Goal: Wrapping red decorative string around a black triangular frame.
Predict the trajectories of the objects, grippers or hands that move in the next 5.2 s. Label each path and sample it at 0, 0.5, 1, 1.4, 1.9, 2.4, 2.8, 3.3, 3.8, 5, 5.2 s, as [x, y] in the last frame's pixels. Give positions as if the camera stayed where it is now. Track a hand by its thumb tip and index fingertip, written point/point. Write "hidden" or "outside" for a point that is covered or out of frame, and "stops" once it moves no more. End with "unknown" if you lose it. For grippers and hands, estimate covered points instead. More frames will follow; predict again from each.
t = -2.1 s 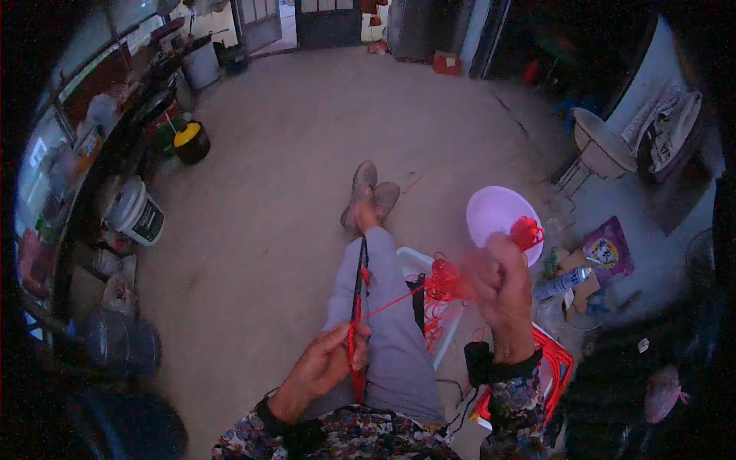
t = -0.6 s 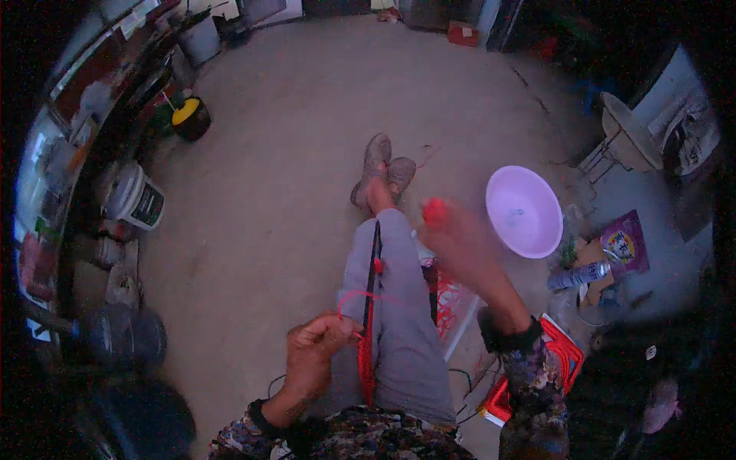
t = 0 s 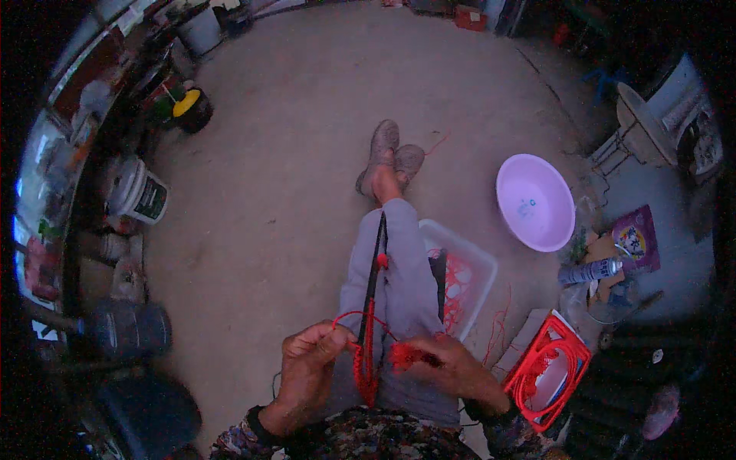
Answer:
black triangular hanger frame: [371, 305] [382, 303] [361, 306] [360, 310] [357, 299] [364, 306] [370, 298] [376, 290] [368, 279] [345, 284] [345, 290]
bundle of red string: [405, 355] [373, 334] [340, 299] [348, 296] [345, 306] [411, 270] [600, 315] [430, 328] [448, 327] [423, 335] [426, 351]
left hand: [340, 336]/[351, 340] [356, 330]/[354, 335] [331, 303]/[327, 304] [328, 282]/[326, 283] [328, 288]/[324, 294] [322, 295]/[322, 298] [362, 314]/[384, 321] [369, 317]/[391, 317] [378, 335]/[393, 333] [339, 320]/[355, 344] [337, 346]/[351, 364]
right hand: [411, 365]/[402, 347] [383, 353]/[390, 325] [356, 315]/[358, 294] [370, 296]/[369, 283] [353, 311]/[354, 297] [463, 223]/[441, 209] [638, 284]/[615, 300] [419, 329]/[412, 315] [433, 326]/[445, 340] [407, 336]/[418, 348] [407, 355]/[411, 360]

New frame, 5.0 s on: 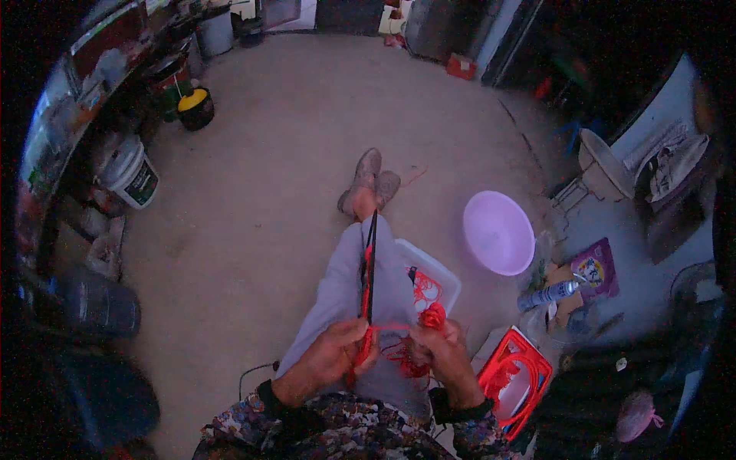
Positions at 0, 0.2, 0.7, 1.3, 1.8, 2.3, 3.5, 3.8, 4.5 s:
black triangular hanger frame: [367, 293] [366, 298] [364, 313] [370, 311] [377, 316] [407, 306] [369, 310] [359, 316] [344, 323]
bundle of red string: [425, 331] [428, 344] [418, 358] [413, 353] [446, 367] [467, 322] [413, 388] [414, 410] [394, 409]
left hand: [362, 321]/[372, 341] [359, 342]/[368, 359] [356, 370]/[372, 377] [375, 376]/[375, 368] [379, 362]/[384, 362] [433, 352]/[434, 355] [379, 374]/[384, 382] [354, 383]/[365, 393] [335, 394]/[346, 402]
right hand: [414, 332]/[422, 342] [415, 346]/[416, 353] [405, 361]/[411, 367] [399, 367]/[398, 361] [441, 361]/[442, 370] [455, 316]/[451, 315] [401, 397]/[402, 404] [398, 415]/[398, 413] [382, 417]/[378, 409]

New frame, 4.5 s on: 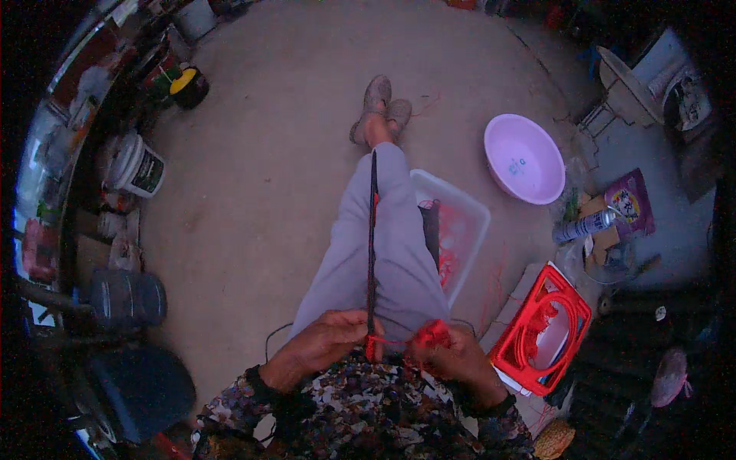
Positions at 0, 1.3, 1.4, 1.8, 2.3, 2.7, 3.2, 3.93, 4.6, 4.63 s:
black triangular hanger frame: [373, 253] [356, 261] [356, 261] [369, 250] [338, 216] [337, 192] [317, 191] [311, 169] [288, 175] [291, 174]
bundle of red string: [430, 340] [369, 289] [394, 280] [380, 288] [349, 260] [343, 262] [317, 251] [321, 253] [327, 307] [328, 309]
left hand: [369, 327]/[382, 336] [343, 288]/[350, 281] [340, 301]/[350, 296] [365, 305]/[379, 310] [323, 303]/[351, 312] [316, 320]/[347, 320] [285, 313]/[321, 305] [319, 362]/[328, 321] [332, 405]/[334, 367] [331, 408]/[335, 368]
right hand: [419, 350]/[414, 341] [380, 298]/[378, 268] [394, 288]/[398, 262] [367, 283]/[363, 287] [334, 271]/[334, 269] [329, 282]/[324, 266] [300, 273]/[298, 252] [305, 282]/[295, 245] [301, 343]/[289, 294] [301, 345]/[291, 296]

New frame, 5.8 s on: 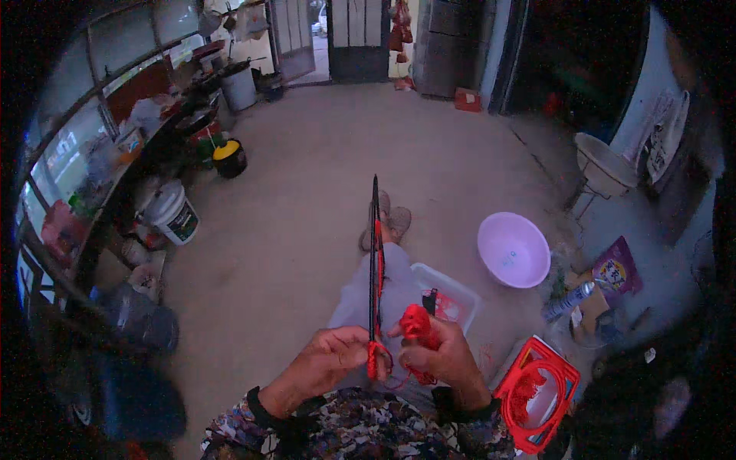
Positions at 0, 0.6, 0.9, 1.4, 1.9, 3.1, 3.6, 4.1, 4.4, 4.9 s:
black triangular hanger frame: [375, 276] [386, 279] [387, 280] [391, 277] [390, 275] stops
bundle of red string: [417, 331] [415, 330] [407, 329] [414, 338] [410, 341] [403, 344] [393, 345] [395, 329] [403, 328] [404, 328]
left hand: [364, 352]/[380, 350] [366, 348]/[369, 334] [371, 352]/[373, 345] [374, 350]/[374, 347] [371, 355]/[370, 349] [371, 357]/[371, 354] [361, 352]/[358, 347] [361, 354]/[360, 346] [367, 354]/[368, 350] [363, 355]/[366, 349]
right hand: [398, 343]/[394, 332] [404, 349]/[403, 334] [400, 347]/[398, 327] [395, 354]/[396, 343] [393, 357]/[392, 348] [390, 356]/[388, 350] [377, 359]/[373, 354] [381, 339]/[380, 343] [385, 338]/[387, 339] [386, 338]/[385, 338]

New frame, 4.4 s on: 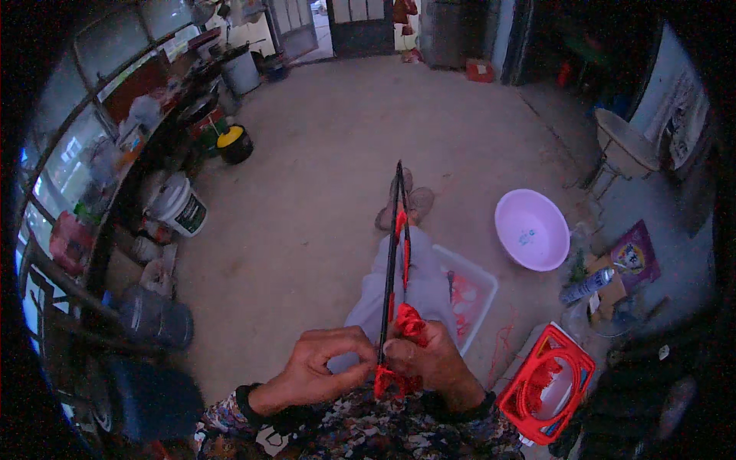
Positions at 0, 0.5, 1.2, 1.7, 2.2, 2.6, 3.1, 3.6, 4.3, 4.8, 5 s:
black triangular hanger frame: [394, 274] [390, 274] [395, 277] [394, 273] [386, 269] [375, 263] stops
bundle of red string: [408, 333] [409, 334] [414, 351] [416, 339] [410, 333] [405, 331] [411, 340] [426, 335] [427, 325] [439, 331] [444, 338]
left hand: [369, 363]/[369, 360] [365, 362]/[368, 356] [370, 357]/[370, 347] [372, 363]/[374, 356] [363, 361]/[366, 351] [355, 351]/[355, 344] [358, 356]/[359, 346] [363, 362]/[368, 350] [368, 363]/[374, 353] [374, 363]/[375, 355] [364, 352]/[365, 347]
right hand: [388, 344]/[391, 344] [389, 345]/[389, 344] [389, 362]/[386, 350] [396, 346]/[398, 344] [391, 338]/[386, 340] [377, 338]/[379, 338] [379, 357]/[384, 344] [388, 349]/[400, 337] [389, 341]/[401, 329] [404, 340]/[413, 330] [410, 347]/[415, 337]

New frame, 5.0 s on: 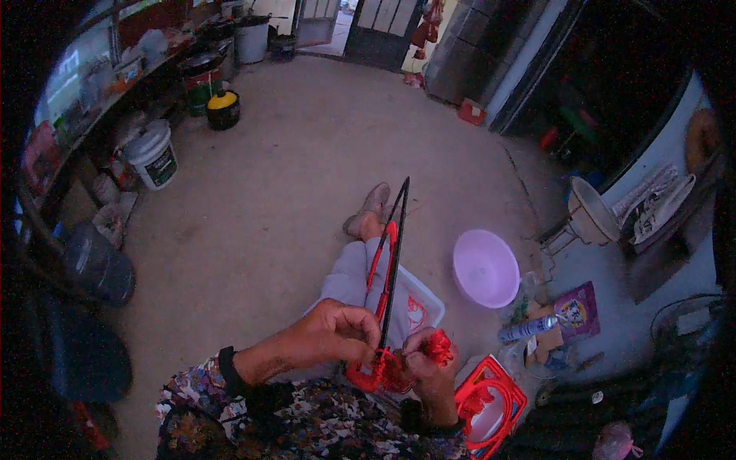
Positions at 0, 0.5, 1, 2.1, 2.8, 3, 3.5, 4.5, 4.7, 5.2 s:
black triangular hanger frame: [386, 278] [379, 282] [384, 287] [387, 259] [384, 285] [384, 285] [370, 270] [389, 282] [391, 284] [395, 284]
bundle of red string: [435, 350] [409, 353] [447, 357] [410, 316] [321, 207] [273, 188] [349, 293] [504, 342] [437, 341] [427, 314]
left hand: [372, 355]/[372, 350] [361, 345]/[364, 341] [366, 350]/[371, 341] [395, 349]/[407, 339] [265, 187]/[285, 180] [238, 185]/[251, 179] [355, 297]/[358, 284] [379, 331]/[389, 334] [378, 330]/[382, 336] [376, 334]/[378, 325]
right hand: [406, 354]/[409, 346] [383, 359]/[382, 344] [424, 364]/[420, 359] [396, 315]/[399, 305] [429, 301]/[429, 299] [422, 290]/[421, 288] [373, 311]/[375, 291] [515, 335]/[510, 323] [422, 345]/[424, 328] [405, 323]/[410, 312]

